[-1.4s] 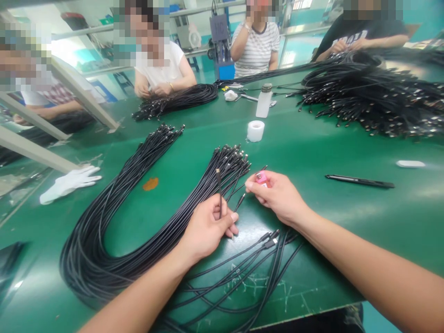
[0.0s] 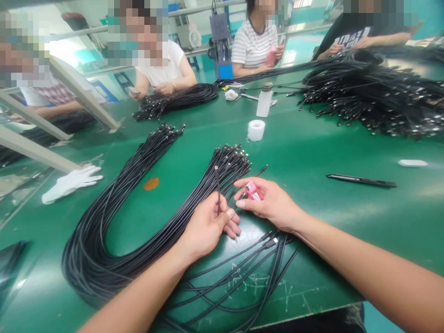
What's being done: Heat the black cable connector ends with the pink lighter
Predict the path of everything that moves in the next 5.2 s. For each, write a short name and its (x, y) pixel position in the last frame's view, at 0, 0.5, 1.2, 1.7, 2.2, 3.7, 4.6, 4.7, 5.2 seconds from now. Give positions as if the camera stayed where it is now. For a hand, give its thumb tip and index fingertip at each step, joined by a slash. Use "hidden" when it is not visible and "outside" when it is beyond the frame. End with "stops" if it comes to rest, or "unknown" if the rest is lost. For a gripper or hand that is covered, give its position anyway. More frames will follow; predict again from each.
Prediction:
pink lighter: (253, 191) (261, 181) (261, 182) (261, 187) (274, 170) (249, 247) (283, 186) (286, 174) (273, 191)
pair of black cables: (221, 210) (220, 210) (228, 204) (238, 212) (237, 210) hidden hidden hidden hidden
small bunch of black cables: hidden hidden hidden hidden hidden (224, 206) (269, 210) (266, 206) (258, 214)
left hand: (237, 211)/(224, 211) (239, 211)/(224, 211) (239, 203)/(244, 217) (246, 216)/(246, 230) (244, 215)/(239, 227) (221, 213)/(225, 208) (285, 218)/(279, 224) (280, 210)/(279, 216) (274, 208)/(267, 210)
right hand: (237, 203)/(236, 186) (245, 187)/(246, 180) (244, 189)/(245, 185) (244, 198)/(241, 181) (257, 173)/(257, 169) (251, 274)/(243, 271) (267, 195)/(255, 178) (268, 182)/(261, 162) (256, 192)/(247, 174)

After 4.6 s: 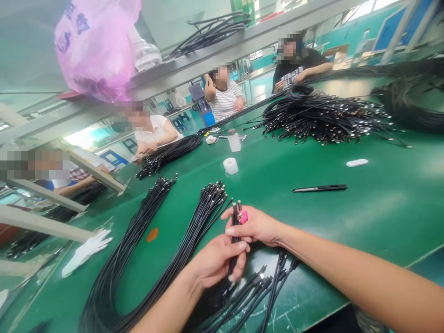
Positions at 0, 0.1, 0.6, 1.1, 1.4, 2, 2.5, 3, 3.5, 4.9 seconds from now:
pink lighter: (243, 217) (245, 206) (239, 223) (245, 217) (246, 217) (245, 217) (243, 215) (243, 218) stops
small bunch of black cables: (234, 240) (233, 237) (229, 246) (217, 248) (220, 248) (223, 249) (220, 248) (224, 251) (222, 249) (226, 250)
left hand: (245, 245)/(246, 251) (243, 238)/(245, 244) (239, 238)/(237, 241) (228, 230)/(228, 230) (231, 232)/(230, 234) (233, 235)/(233, 234) (225, 228)/(229, 227) (238, 240)/(236, 235) (231, 233)/(232, 232) (228, 230)/(233, 234)
right hand: (227, 230)/(224, 215) (229, 218)/(228, 200) (224, 227)/(219, 213) (226, 225)/(225, 214) (226, 226)/(227, 218) (226, 229)/(228, 219) (228, 222)/(229, 218) (225, 231)/(226, 218) (226, 230)/(227, 218) (224, 230)/(232, 229)

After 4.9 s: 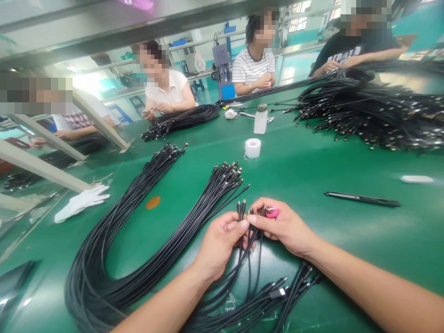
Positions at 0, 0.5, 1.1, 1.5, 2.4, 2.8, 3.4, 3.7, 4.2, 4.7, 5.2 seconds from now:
pink lighter: (271, 213) (272, 213) (271, 213) (279, 207) (284, 200) (286, 202) (269, 258) (266, 247) (277, 204) (288, 186) (272, 212)
small bunch of black cables: (245, 242) (253, 245) (251, 246) (254, 252) (259, 258) (258, 259) hidden hidden hidden hidden hidden
thick bunch of black cables: hidden hidden hidden hidden hidden hidden (205, 204) (200, 204) (218, 207) (235, 213) (254, 237)
left hand: (253, 220)/(252, 225) (259, 230)/(255, 232) (253, 225)/(252, 233) (256, 230)/(256, 243) (260, 234)/(263, 244) (268, 250)/(267, 247) (214, 207)/(201, 192) (206, 196)/(198, 193) (244, 204)/(230, 208) (263, 209)/(249, 212) (276, 238)/(268, 237)
right hand: (248, 220)/(254, 219) (248, 219)/(249, 212) (248, 223)/(253, 216) (258, 207)/(258, 213) (265, 200)/(268, 208) (264, 201)/(266, 207) (261, 266)/(260, 274) (259, 262)/(253, 263) (258, 197)/(253, 200) (272, 189)/(266, 173) (267, 223)/(242, 201)

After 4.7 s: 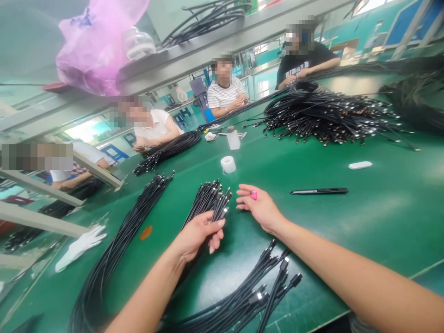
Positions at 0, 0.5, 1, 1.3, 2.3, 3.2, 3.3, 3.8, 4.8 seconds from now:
pink lighter: (254, 196) (241, 222) (240, 218) (237, 224) (239, 221) stops
thick bunch of black cables: (207, 229) (227, 248) (214, 246) (212, 247) (214, 248) (213, 247) (212, 247) (216, 248) (216, 248)
left hand: (228, 221)/(221, 226) (242, 244)/(239, 245) (223, 232)/(226, 228) (224, 233)/(225, 229) (227, 237)/(225, 233) (225, 235)/(226, 227) (223, 232)/(224, 227) (222, 231)/(228, 231) (224, 234)/(224, 229)
right hand: (241, 201)/(236, 188) (238, 232)/(216, 218) (224, 221)/(221, 217) (219, 233)/(218, 228) (224, 223)/(228, 231) (221, 230)/(223, 226) (222, 226)/(224, 224) (220, 229)/(225, 226) (222, 231)/(226, 223)

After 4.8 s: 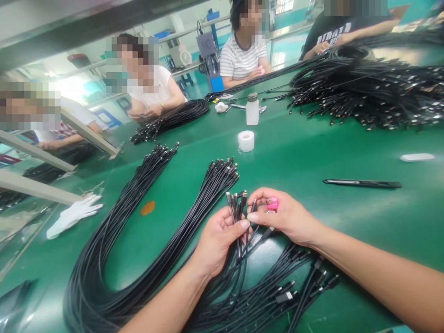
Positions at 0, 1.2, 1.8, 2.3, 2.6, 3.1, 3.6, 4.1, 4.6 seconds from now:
pink lighter: (272, 204) (269, 209) stops
thick bunch of black cables: (240, 237) (242, 236) (242, 236) (249, 239) stops
left hand: (252, 221)/(247, 214) (250, 221)/(251, 225) (251, 221)/(250, 221) (263, 238)/(254, 234) (266, 241)/(249, 231) (262, 237)/(253, 229) stops
right hand: (250, 218)/(251, 207) (247, 223)/(258, 219) (248, 218)/(256, 220) (245, 227)/(255, 223) (247, 223)/(257, 224) (245, 225)/(255, 223) (245, 223)/(254, 223) (245, 216)/(252, 224) (253, 197)/(257, 224)

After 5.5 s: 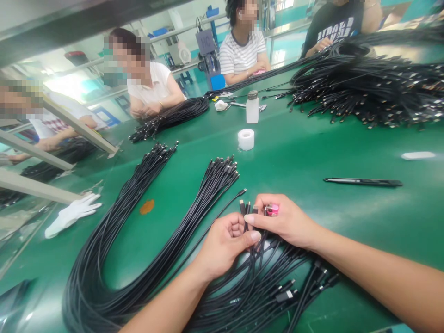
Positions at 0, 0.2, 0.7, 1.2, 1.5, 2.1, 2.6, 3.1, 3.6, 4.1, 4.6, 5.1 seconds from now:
pink lighter: (272, 209) (272, 210) (274, 210) (279, 211) (280, 212) (278, 205) (279, 200) (278, 200) (277, 199) (276, 204) stops
left hand: (263, 235)/(256, 231) (263, 235)/(257, 232) (260, 232)/(255, 231) (263, 234)/(261, 223) (262, 231)/(260, 223) (263, 235)/(253, 238) (262, 234)/(259, 236) (263, 233)/(258, 236) (252, 218)/(258, 224) (259, 224)/(253, 232) (255, 221)/(249, 226) (248, 216)/(248, 224)
right hand: (246, 221)/(261, 222) (245, 222)/(262, 222) (246, 221)/(254, 220) (251, 224)/(249, 218) (251, 223)/(246, 218) (252, 205)/(259, 219) (254, 199)/(265, 218) (252, 202)/(266, 218) (253, 197)/(254, 211) (253, 208)/(246, 200) (250, 215)/(245, 206) (249, 213)/(248, 207)

